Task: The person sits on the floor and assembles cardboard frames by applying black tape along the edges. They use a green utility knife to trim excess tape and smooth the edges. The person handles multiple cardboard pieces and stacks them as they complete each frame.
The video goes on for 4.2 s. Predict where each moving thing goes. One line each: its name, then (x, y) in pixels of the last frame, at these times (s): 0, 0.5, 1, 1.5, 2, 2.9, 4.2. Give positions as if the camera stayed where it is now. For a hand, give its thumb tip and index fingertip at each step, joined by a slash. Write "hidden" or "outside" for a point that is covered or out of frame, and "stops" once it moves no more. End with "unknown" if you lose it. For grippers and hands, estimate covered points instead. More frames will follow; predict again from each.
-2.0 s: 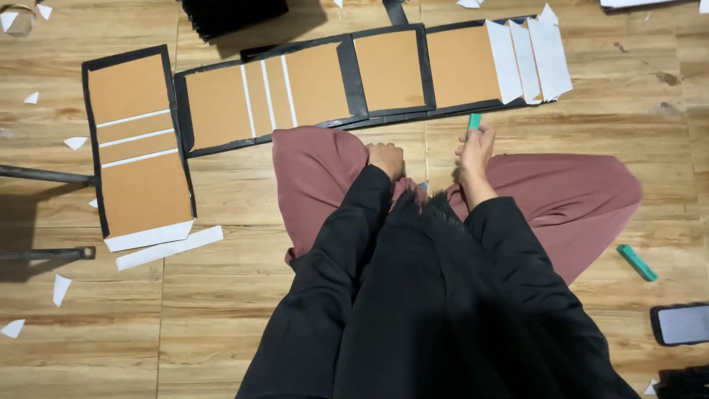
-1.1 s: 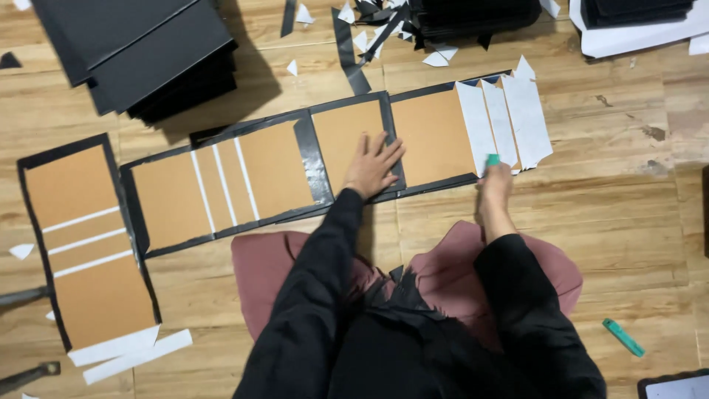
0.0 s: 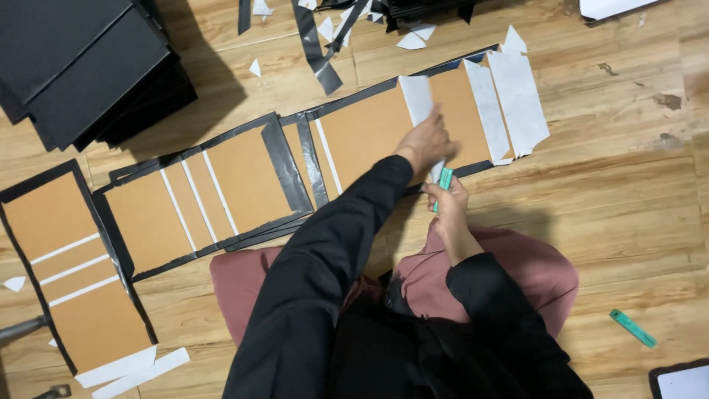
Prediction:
green utility knife: (442, 187) (458, 180) (430, 192) (419, 194) (454, 149) (405, 192) (447, 172)
black-edged cardboard panel: (368, 139) (357, 143) (357, 142) (352, 145) (347, 142) (343, 146) (347, 151)
left hand: (437, 151)/(450, 152) (416, 172)/(436, 159) (420, 156)/(428, 156) (400, 178)/(416, 161) (393, 185)/(405, 164) (384, 177)/(385, 168) (407, 177)/(425, 167)
right hand: (422, 186)/(434, 180) (444, 179)/(454, 170) (423, 198)/(432, 186) (422, 201)/(425, 194) (458, 154)/(452, 150) (403, 199)/(409, 188) (451, 183)/(451, 172)

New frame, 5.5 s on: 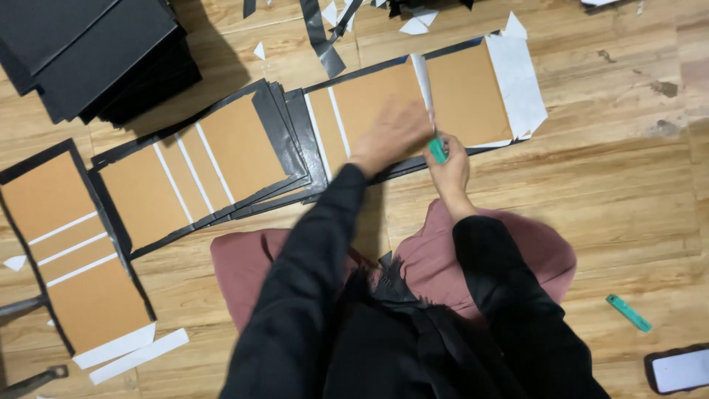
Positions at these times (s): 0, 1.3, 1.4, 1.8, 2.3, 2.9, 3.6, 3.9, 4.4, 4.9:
green utility knife: (438, 151) (397, 66) (402, 89) (419, 166) (409, 169) (475, 166) (445, 153) (453, 144) (458, 148) (457, 151)
black-edged cardboard panel: (371, 113) (361, 118) (359, 117) (361, 120) (355, 120) (349, 126) (314, 132) stops
black-edged cardboard panel: (468, 98) (468, 98) (468, 98) (468, 98) (468, 98) (448, 102) (392, 116) stops
left hand: (418, 128)/(440, 117) (401, 156)/(407, 134) (399, 152)/(405, 134) (399, 155)/(402, 139) (402, 144)/(416, 117) (407, 164)/(415, 140) (421, 176)/(415, 135) (428, 154)/(412, 119) (432, 156)/(429, 156) (430, 162)/(430, 159)
right hand: (427, 152)/(440, 139) (403, 73)/(403, 62) (407, 100)/(410, 89) (419, 174)/(422, 163) (411, 176)/(410, 164) (468, 148)/(474, 148) (436, 162)/(442, 151) (442, 152)/(453, 141) (447, 156)/(458, 150) (448, 157)/(447, 143)

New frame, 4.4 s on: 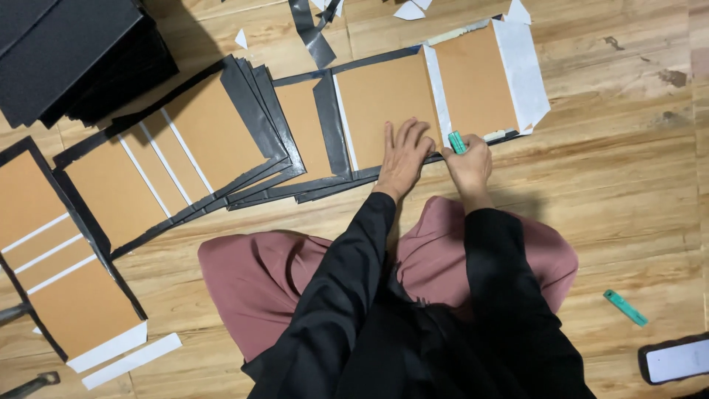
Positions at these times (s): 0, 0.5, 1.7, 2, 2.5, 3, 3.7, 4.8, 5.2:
green utility knife: (456, 142) (455, 146) (476, 121) (439, 79) (427, 99) (442, 118) (459, 139) (455, 156) (449, 147)
black-edged cardboard panel: (388, 109) (388, 108) (381, 102) (379, 96) (376, 100) (377, 102) stops
left hand: (429, 152)/(426, 152) (427, 160)/(427, 156) (425, 158)/(440, 131) (427, 157)/(437, 132) (427, 157)/(437, 134) (427, 155)/(432, 134) stops
right hand: (445, 151)/(456, 144) (445, 153)/(445, 137) (478, 125)/(477, 112) (432, 87)/(441, 73) (427, 111)/(429, 95) (439, 129)/(446, 116) (466, 141)/(461, 136) (447, 163)/(447, 153) (445, 154)/(446, 138)

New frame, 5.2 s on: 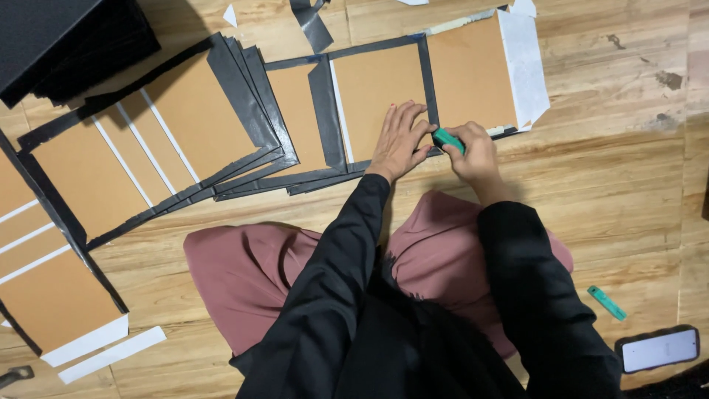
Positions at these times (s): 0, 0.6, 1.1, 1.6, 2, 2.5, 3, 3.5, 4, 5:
green utility knife: (448, 140) (454, 148) (462, 139) (458, 139) (441, 144) (461, 158) (439, 154) (466, 145) (452, 163) outside
black-edged cardboard panel: (379, 95) (379, 99) (380, 97) (380, 96) (379, 96) (379, 98) (376, 96) (381, 102) (380, 106) (474, 208)
left hand: (431, 148)/(431, 130) (428, 150)/(431, 131) (435, 149)/(433, 125) (433, 148)/(432, 126) (432, 148)/(432, 126) (430, 149)/(433, 127) (427, 148)/(431, 126) (348, 213)/(341, 194) (330, 199)/(329, 188) (395, 218)/(395, 217)
right hand: (444, 147)/(445, 131) (449, 153)/(453, 142) (453, 150)/(463, 132) (441, 149)/(457, 130) (442, 150)/(444, 138) (460, 167)/(467, 155) (446, 158)/(449, 152) (450, 144)/(451, 155) (439, 144)/(445, 143) (672, 298)/(693, 293)

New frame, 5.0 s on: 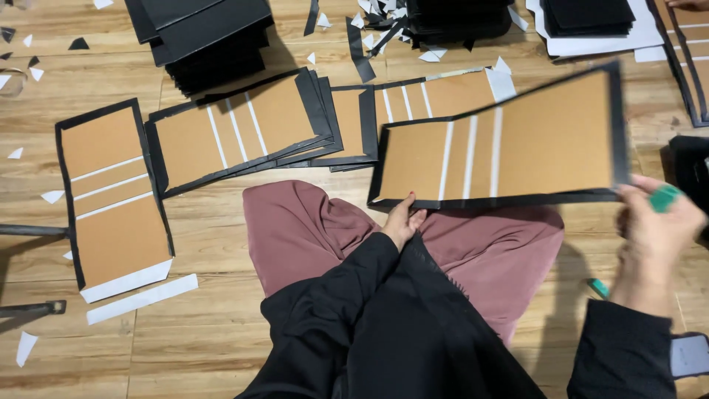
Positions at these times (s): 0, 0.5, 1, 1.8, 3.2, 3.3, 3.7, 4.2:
green utility knife: (664, 198) (530, 173) (445, 145) (523, 131) (475, 149) (474, 146) (441, 93) (431, 134)
black-edged cardboard panel: (476, 155) (384, 106) (239, 120) stops
cardboard panel with patchy black edges: (443, 96) (443, 96) (443, 96) (417, 109) (389, 122) (389, 120) (386, 122) (380, 122)
black-edged cardboard panel: hidden hidden hidden (493, 98) (467, 80) stops
left hand: (414, 194)/(414, 196) (312, 141)/(312, 143) (265, 146)/(233, 134) (382, 149)/(382, 127) (414, 139)/(437, 123) (417, 144)/(437, 120) (414, 142)/(426, 122) (412, 135)/(420, 122)
right hand: (622, 185)/(634, 177) (508, 158)/(521, 149) (425, 149)/(436, 148) (513, 127)/(528, 129) (478, 141)/(468, 137) (476, 143)/(475, 132) (438, 99)/(441, 87) (430, 137)/(435, 132)

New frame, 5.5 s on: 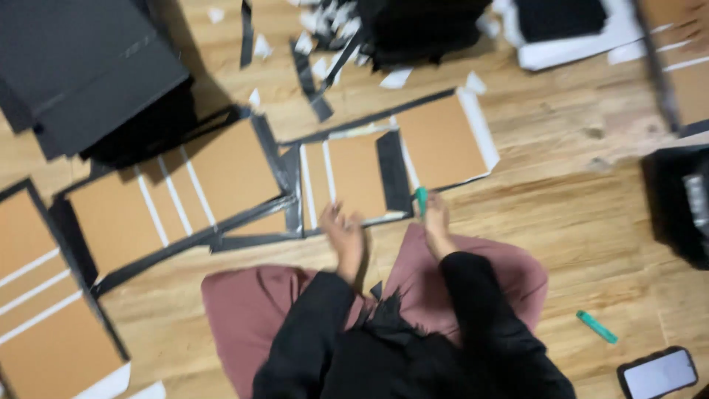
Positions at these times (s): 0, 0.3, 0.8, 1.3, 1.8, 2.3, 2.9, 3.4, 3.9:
green utility knife: (421, 199) (419, 196) (538, 244) (438, 208) (466, 184) (474, 179) (445, 170) (513, 172) (593, 250)
cardboard panel with patchy black edges: (349, 177) (352, 180) (390, 201) (234, 185) (151, 224) stops
black-edged cardboard panel: (438, 139) (438, 139) (438, 139) (438, 139) (386, 163) (362, 164) (364, 170) (384, 179) (435, 218)
left hand: (353, 216)/(327, 205) (334, 223)/(334, 224) (352, 232)/(364, 229) (222, 282)/(215, 282) (377, 200)/(364, 168) (341, 216)/(332, 189) (345, 204)/(343, 177) (364, 232)/(386, 247) (378, 229)/(370, 237)
right hand: (423, 201)/(416, 199) (405, 204)/(412, 200) (504, 255)/(521, 233) (414, 229)/(424, 205) (450, 189)/(454, 189) (457, 182)/(464, 183) (434, 179)/(450, 167) (487, 175)/(497, 178) (572, 239)/(577, 243)

